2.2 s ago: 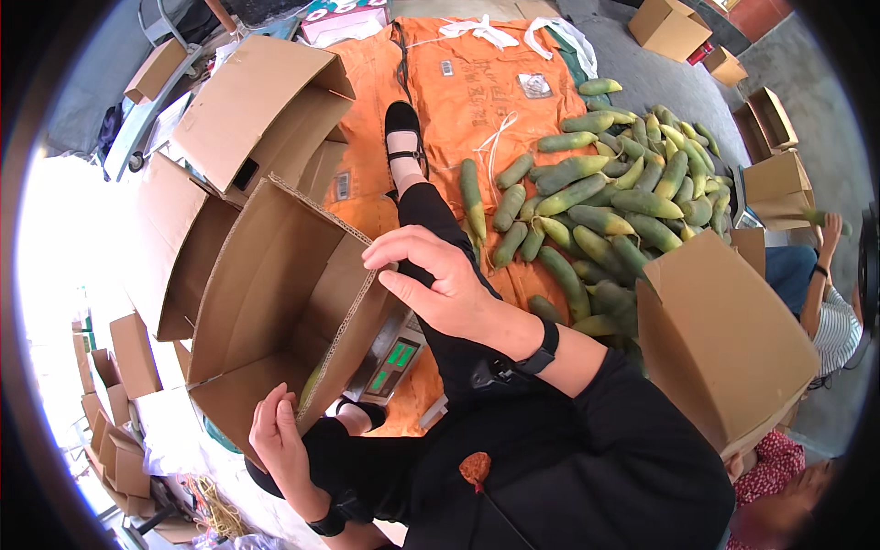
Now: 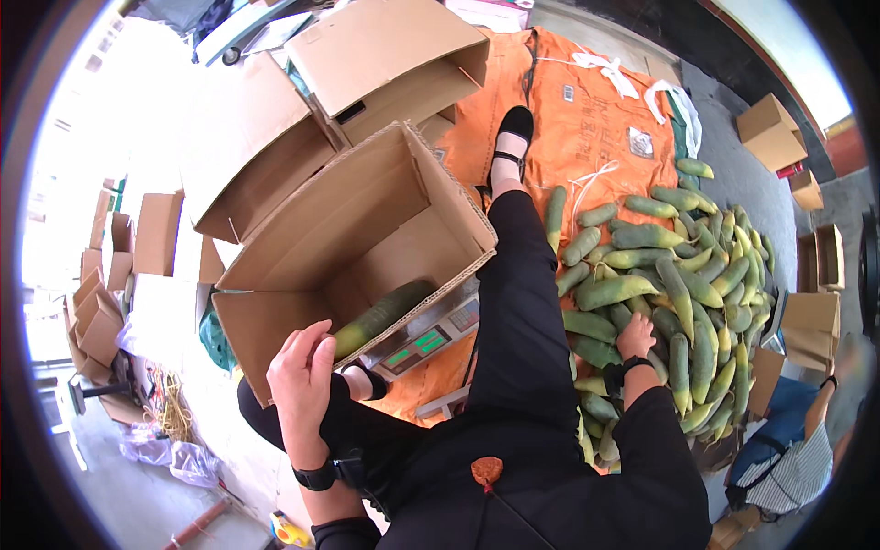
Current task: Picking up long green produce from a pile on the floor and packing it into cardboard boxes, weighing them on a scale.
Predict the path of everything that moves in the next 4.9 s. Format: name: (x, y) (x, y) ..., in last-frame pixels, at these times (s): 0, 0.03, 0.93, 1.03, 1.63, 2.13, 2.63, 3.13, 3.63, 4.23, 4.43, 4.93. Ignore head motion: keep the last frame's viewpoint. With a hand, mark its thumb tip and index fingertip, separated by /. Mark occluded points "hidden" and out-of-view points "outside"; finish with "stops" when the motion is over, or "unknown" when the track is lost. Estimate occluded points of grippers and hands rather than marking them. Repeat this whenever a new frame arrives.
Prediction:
plump green radish with long root: hidden hidden (618, 227) (580, 201) (371, 253) (311, 314) (344, 309) stops
long green radish with pale tip: (588, 326) (588, 326) (588, 326) (588, 326) (588, 326) (588, 326) (588, 326) (583, 323) (586, 332) (490, 282) (384, 339) (348, 286)
left hand: (323, 339)/(323, 327) (323, 339)/(323, 327) (319, 346)/(317, 329) (338, 356)/(331, 334) (283, 339)/(290, 360) (273, 299)/(287, 328) (288, 327)/(291, 332) (304, 337)/(302, 336) (312, 335)/(309, 332) (316, 356)/(271, 286) (336, 380)/(296, 299) (320, 336)/(304, 312)
right hand: (627, 335)/(635, 318) (627, 336)/(636, 318) (633, 242)/(618, 210) (601, 227)/(575, 179) (353, 280)/(361, 236) (578, 243)/(574, 227) (582, 347)/(587, 337) (591, 347)/(607, 319) (593, 336)/(610, 338) (579, 283)/(574, 248) (434, 339)/(443, 295) (549, 256)/(542, 250)

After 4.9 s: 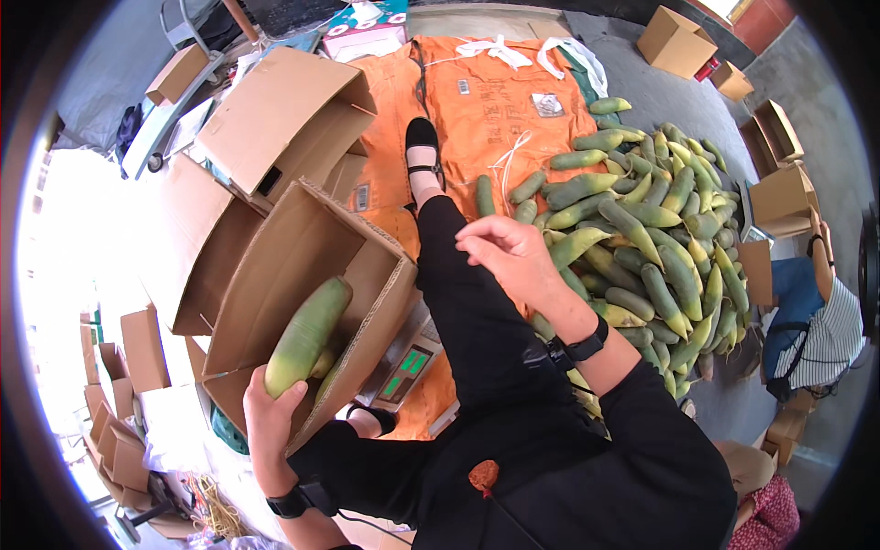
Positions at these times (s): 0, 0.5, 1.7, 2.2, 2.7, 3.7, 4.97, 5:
long green radish with pale tip: (308, 334) (326, 355) hidden hidden hidden hidden hidden hidden
slender green radish: hidden (627, 256) (575, 203) (255, 351) (293, 344) (324, 360) hidden hidden
left hand: (301, 385)/(283, 370) (321, 385)/(319, 370) (297, 384)/(293, 372) (289, 397)/(283, 356) (274, 358)/(282, 343) (324, 398)/(310, 372) (286, 382)/(279, 354) (288, 380)/(282, 353)
right hand: (466, 243)/(459, 239) (622, 263)/(635, 243) (591, 233)/(571, 240) (319, 422)/(319, 423) (448, 319)/(430, 314) (524, 286)/(522, 289) (547, 257)/(565, 251) (547, 257)/(564, 247)

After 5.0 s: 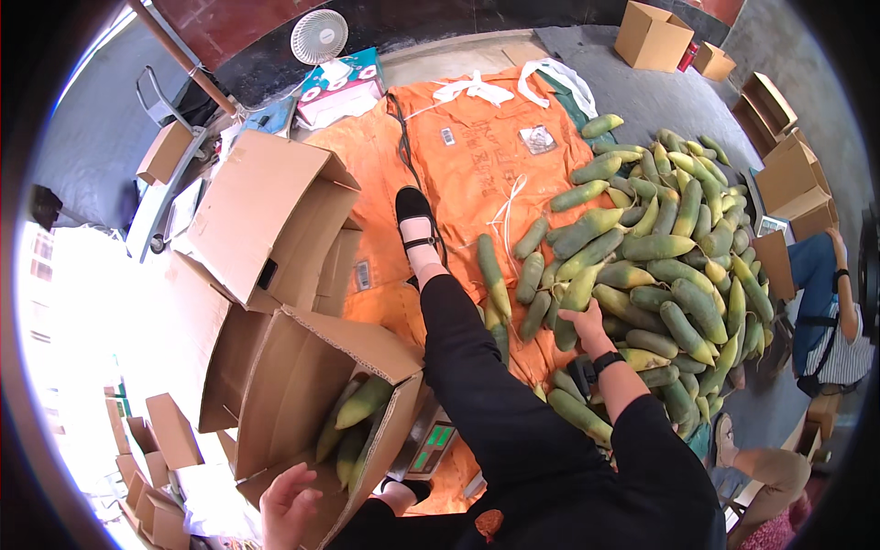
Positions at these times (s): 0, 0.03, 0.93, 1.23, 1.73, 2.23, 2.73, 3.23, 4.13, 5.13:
curved yellow-green radish with root: (575, 302) (576, 293) (308, 514) (301, 498) (325, 398) (346, 388) stops
thick grey-green radish: (685, 331) (685, 331) (685, 331) (685, 331) (685, 331) (685, 331) (677, 324) (673, 326) (309, 505) (337, 446)
left hand: (314, 491)/(304, 464) (315, 491)/(305, 464) (280, 540)/(266, 515) (236, 507)/(239, 490) (286, 390)/(297, 390) (285, 441)/(285, 422) (305, 514)/(304, 505) (306, 513)/(303, 503) (296, 524)/(240, 503) (333, 481)/(320, 452)
right hand: (561, 311)/(578, 299) (560, 312)/(577, 296) (332, 478)/(284, 472) (334, 481)/(287, 463) (464, 393)/(458, 384) (559, 334)/(555, 324) (660, 330)/(677, 304) (665, 336)/(672, 305) (322, 490)/(288, 410) (567, 347)/(569, 334)

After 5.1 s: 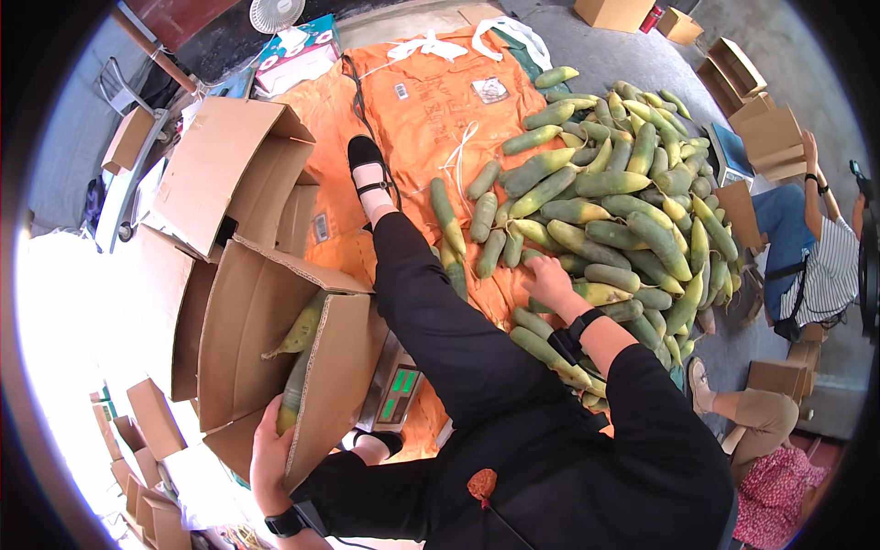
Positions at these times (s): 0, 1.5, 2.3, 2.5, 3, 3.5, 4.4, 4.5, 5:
large dark green radish with yellow end: (588, 294) (559, 210) (227, 385) (235, 388) (297, 375) (317, 374) (317, 374) (317, 374) hidden
long green radish with tapered yellow root: (550, 357) (550, 357) (550, 357) (550, 357) (550, 357) (562, 355) (488, 230) (430, 214) (269, 399)
left hand: (298, 426)/(284, 397) (264, 450)/(257, 439) (285, 437)/(221, 404) (292, 436)/(240, 401) (295, 417)/(272, 387) (266, 446)/(251, 427) (273, 447)/(258, 431) (269, 448)/(244, 431) (291, 452)/(235, 422)
right hand: (525, 281)/(526, 269) (551, 230)/(567, 189) (236, 367)/(238, 310) (244, 384)/(245, 348) (469, 228)/(462, 219) (538, 344)/(547, 321) (520, 256)/(520, 219) (482, 237)/(472, 188) (276, 395)/(252, 398)

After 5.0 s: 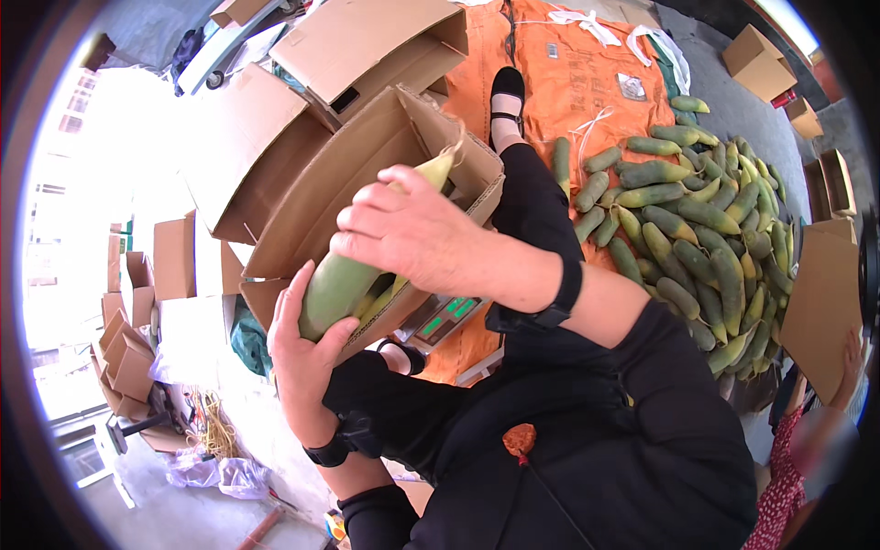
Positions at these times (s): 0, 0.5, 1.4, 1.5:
long green radish with tapered yellow root: (369, 247) (374, 272) (373, 246) (373, 246)
left hand: (350, 320)/(300, 265) (335, 319)/(315, 280) (310, 320)/(307, 310) (311, 319)/(308, 309)
right hand: (374, 248)/(345, 241) (528, 204)/(530, 182) (673, 302)/(681, 286) (673, 301)/(681, 285)

